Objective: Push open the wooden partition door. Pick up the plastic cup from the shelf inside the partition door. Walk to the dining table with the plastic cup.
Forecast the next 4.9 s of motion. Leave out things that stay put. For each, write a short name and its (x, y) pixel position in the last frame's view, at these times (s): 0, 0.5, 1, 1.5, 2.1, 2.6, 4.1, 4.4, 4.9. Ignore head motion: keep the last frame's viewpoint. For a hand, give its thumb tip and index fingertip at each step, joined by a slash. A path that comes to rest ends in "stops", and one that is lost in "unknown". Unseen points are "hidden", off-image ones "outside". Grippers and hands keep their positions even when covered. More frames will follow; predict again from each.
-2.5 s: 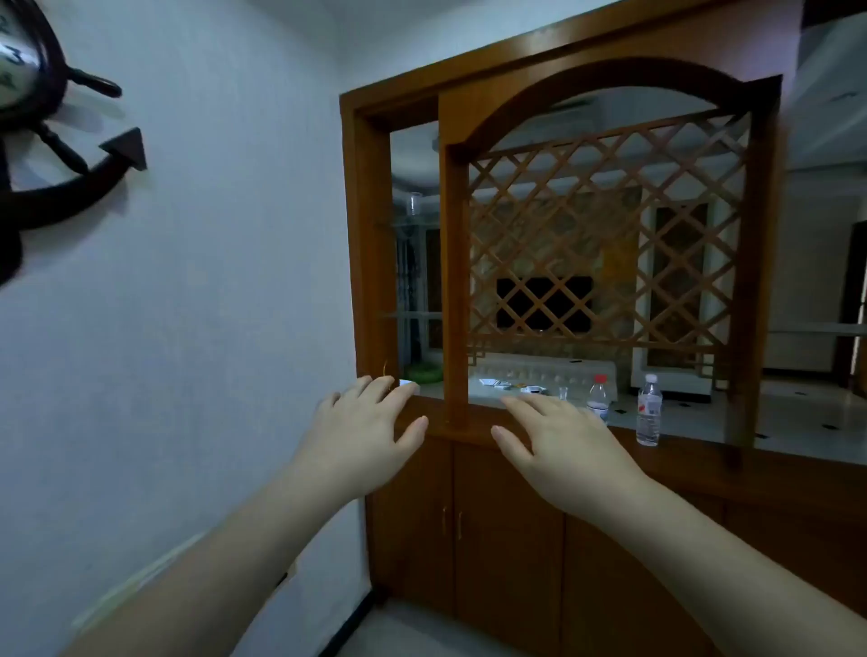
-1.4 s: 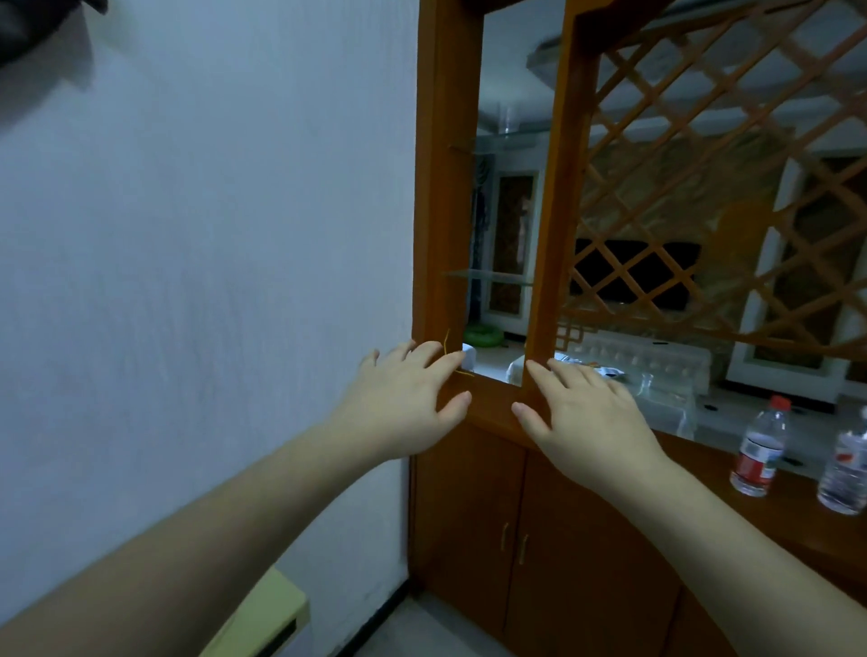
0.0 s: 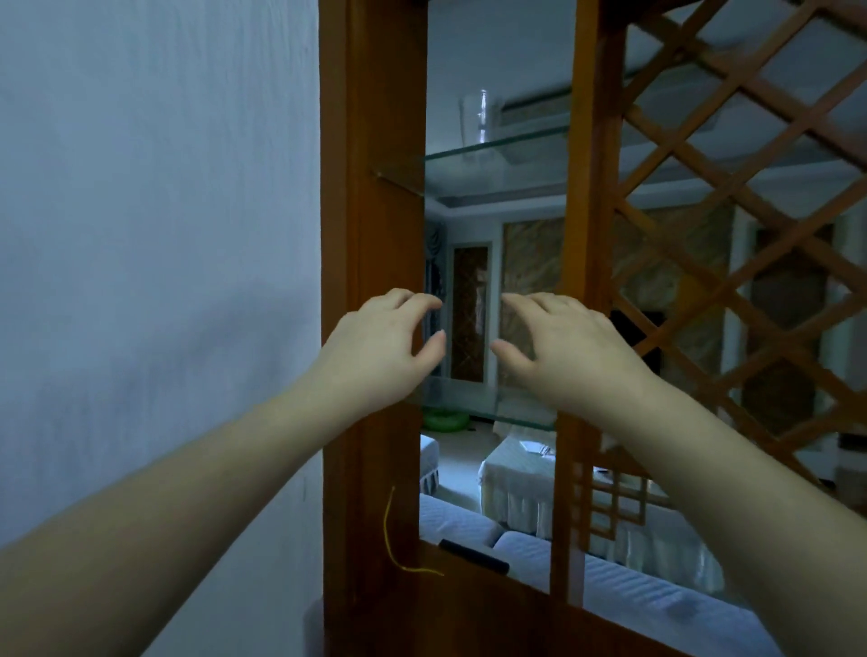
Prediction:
clear plastic cup: (480, 121) (480, 121) (480, 121) (475, 123) (434, 118) (450, 160) hidden hidden hidden
left hand: (446, 329)/(442, 296) (420, 220)/(423, 189) (445, 190)/(441, 146) (439, 148)/(424, 112) (417, 137)/(413, 134) (449, 190)/(454, 183) unknown
right hand: (488, 334)/(502, 284) (441, 213)/(455, 181) (474, 103)/(494, 73) (441, 94)/(490, 104) (410, 84)/(456, 86) (429, 127)/(470, 129) unknown

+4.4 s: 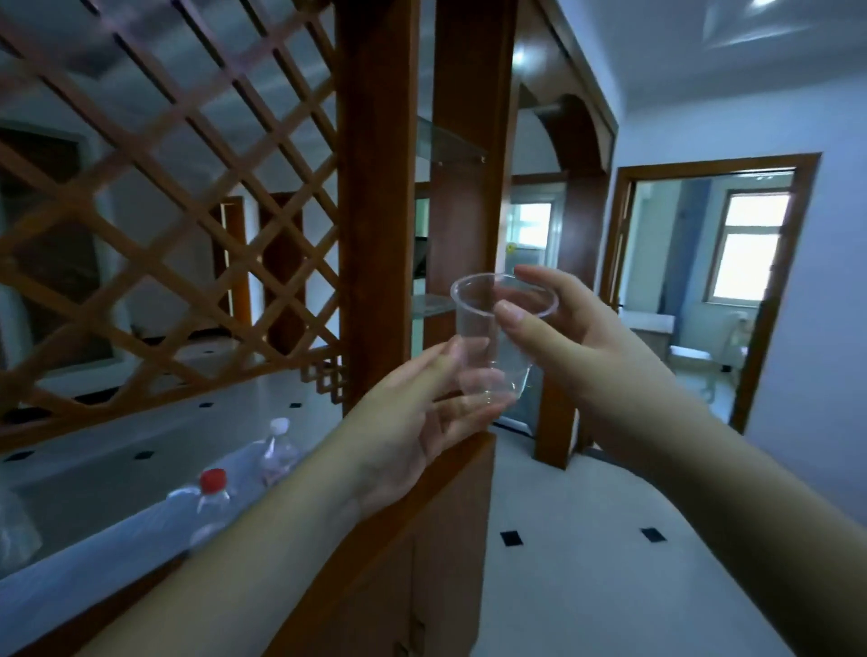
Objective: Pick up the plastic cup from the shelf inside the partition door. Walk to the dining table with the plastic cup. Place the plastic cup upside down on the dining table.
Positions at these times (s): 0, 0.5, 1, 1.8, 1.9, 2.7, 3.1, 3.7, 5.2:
clear plastic cup: (499, 335) (720, 429) outside outside outside outside outside outside outside
left hand: (461, 344)/(489, 343) (686, 411)/(712, 428) outside outside outside outside outside outside outside
right hand: (502, 316)/(507, 263) (723, 412)/(739, 366) outside outside outside outside outside outside outside

